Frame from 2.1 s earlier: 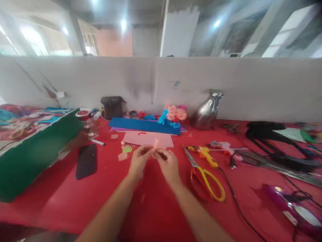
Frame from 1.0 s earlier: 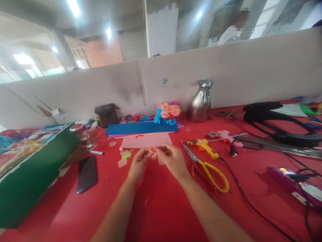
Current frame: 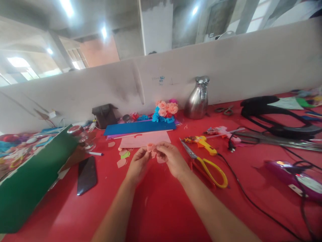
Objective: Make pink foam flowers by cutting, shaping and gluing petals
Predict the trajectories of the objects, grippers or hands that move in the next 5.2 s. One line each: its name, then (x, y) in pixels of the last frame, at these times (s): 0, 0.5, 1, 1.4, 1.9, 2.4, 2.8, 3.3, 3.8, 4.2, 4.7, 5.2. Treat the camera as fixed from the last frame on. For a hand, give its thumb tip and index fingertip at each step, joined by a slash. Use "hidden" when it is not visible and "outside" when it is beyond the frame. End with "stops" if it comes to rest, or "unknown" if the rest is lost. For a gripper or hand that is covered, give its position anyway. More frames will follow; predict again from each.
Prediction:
right hand: (157, 147)/(155, 150) (155, 146)/(154, 145) (156, 147)/(153, 149) (157, 145)/(153, 148) (156, 147)/(155, 150) (155, 149)/(156, 143) (155, 151)/(154, 144) (156, 148)/(153, 151) (155, 147)/(155, 153) (154, 147)/(153, 147) (152, 149)/(153, 143) (157, 149)/(157, 147)

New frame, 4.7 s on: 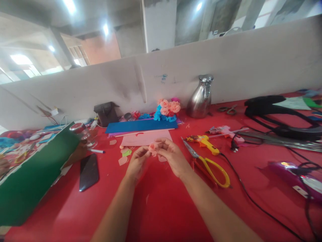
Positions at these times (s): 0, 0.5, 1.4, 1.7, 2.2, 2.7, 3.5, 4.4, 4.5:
right hand: (155, 148)/(156, 141) (159, 148)/(159, 145) (158, 144)/(158, 148) (159, 144)/(158, 149) (159, 146)/(156, 145) (159, 146)/(156, 147) (159, 148)/(157, 149) stops

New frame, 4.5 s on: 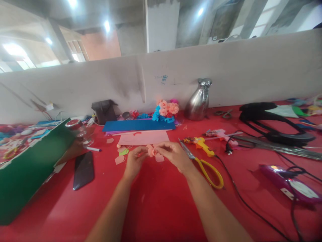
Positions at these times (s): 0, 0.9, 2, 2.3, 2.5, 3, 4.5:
pink foam flower: (152, 152) (153, 153) (151, 150) (150, 150) (149, 150) (151, 151) (149, 146)
left hand: (149, 153)/(151, 152) (150, 154)/(151, 154) (144, 150)/(145, 149) (146, 150)/(146, 149) (147, 150)/(146, 149) (144, 149)/(145, 148) (150, 150)/(149, 149)

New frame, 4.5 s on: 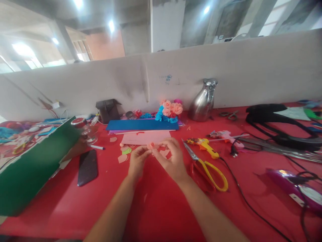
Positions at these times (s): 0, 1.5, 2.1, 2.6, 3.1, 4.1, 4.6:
left hand: (153, 150)/(152, 149) (153, 150)/(155, 147) (153, 149)/(156, 151) (152, 149)/(154, 149) (146, 148)/(149, 148) stops
right hand: (156, 149)/(158, 148) (158, 148)/(157, 154) (155, 149)/(155, 149) (153, 150)/(153, 150) stops

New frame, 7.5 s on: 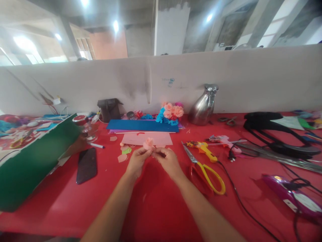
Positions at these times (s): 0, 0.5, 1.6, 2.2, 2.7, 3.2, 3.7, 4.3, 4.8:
pink foam flower: (148, 144) (149, 144) (141, 137) (134, 135) (129, 134) (136, 137) (137, 139) (140, 142) (138, 142)
left hand: (153, 150)/(154, 148) (153, 149)/(154, 149) (145, 143)/(145, 147) (138, 141)/(137, 145) (132, 140)/(131, 143) (147, 147)/(144, 144) (147, 146)/(144, 150) (153, 149)/(151, 151) (152, 149)/(151, 149)
right hand: (152, 153)/(150, 152) (151, 153)/(151, 154) (157, 147)/(156, 151) (165, 153)/(164, 152) (159, 151)/(157, 148) (157, 148)/(157, 150) (158, 151)/(156, 149) (155, 149)/(154, 151) (153, 150)/(154, 152)

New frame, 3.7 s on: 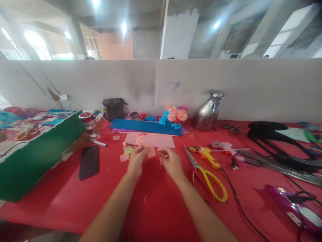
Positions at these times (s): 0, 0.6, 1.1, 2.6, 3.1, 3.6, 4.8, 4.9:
pink foam petal: (150, 152) (154, 157) (151, 157) (148, 157) stops
large scissors with yellow and red handles: (201, 173) (201, 173) (201, 173) (196, 173) (171, 177) stops
left hand: (150, 147)/(147, 152) (156, 151)/(154, 153) (155, 151)/(154, 151) (154, 150)/(153, 152) (154, 150)/(154, 150) (154, 150)/(154, 152) stops
right hand: (161, 153)/(159, 151) (158, 151)/(157, 153) (156, 152)/(157, 154) (199, 192)/(198, 175) (179, 195)/(173, 179) (169, 196)/(166, 177) (175, 188)/(168, 182) (176, 191)/(169, 182)

